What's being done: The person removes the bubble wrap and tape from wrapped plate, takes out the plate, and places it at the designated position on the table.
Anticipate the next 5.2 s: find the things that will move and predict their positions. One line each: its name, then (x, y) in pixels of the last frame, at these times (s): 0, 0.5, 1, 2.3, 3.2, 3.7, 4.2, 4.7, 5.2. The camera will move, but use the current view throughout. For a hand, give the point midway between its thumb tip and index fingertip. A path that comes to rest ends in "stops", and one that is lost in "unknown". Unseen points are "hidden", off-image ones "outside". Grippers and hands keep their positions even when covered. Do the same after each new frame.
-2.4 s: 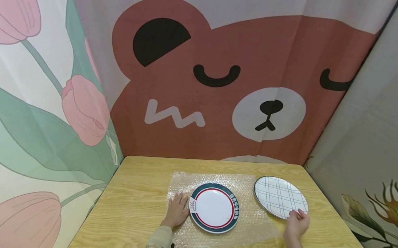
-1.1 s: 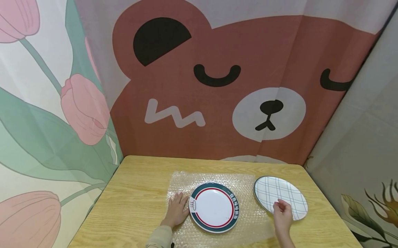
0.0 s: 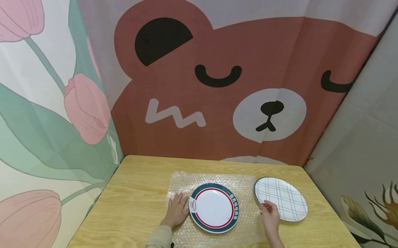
right hand: (266, 204) (258, 206) (253, 207) (245, 210) (240, 211) (239, 212) (236, 212) (235, 215) (235, 215)

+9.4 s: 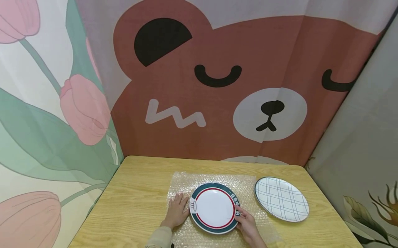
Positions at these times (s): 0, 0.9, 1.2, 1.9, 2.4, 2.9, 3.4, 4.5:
white plate with teal rim and red ring: (215, 208) (218, 207) (220, 206) (225, 205) (229, 203) (235, 201) (242, 200) (260, 199)
right hand: (236, 213) (240, 212) (241, 211) (245, 209) (250, 208) (256, 209) (263, 208) (282, 210)

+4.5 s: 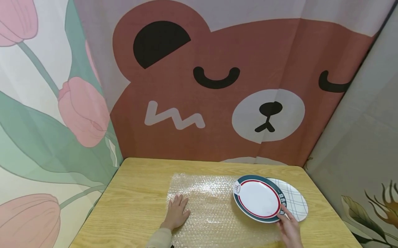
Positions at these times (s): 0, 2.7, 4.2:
white plate with teal rim and red ring: (259, 199) (282, 201) (282, 200)
right hand: (282, 210) (301, 214) (303, 216)

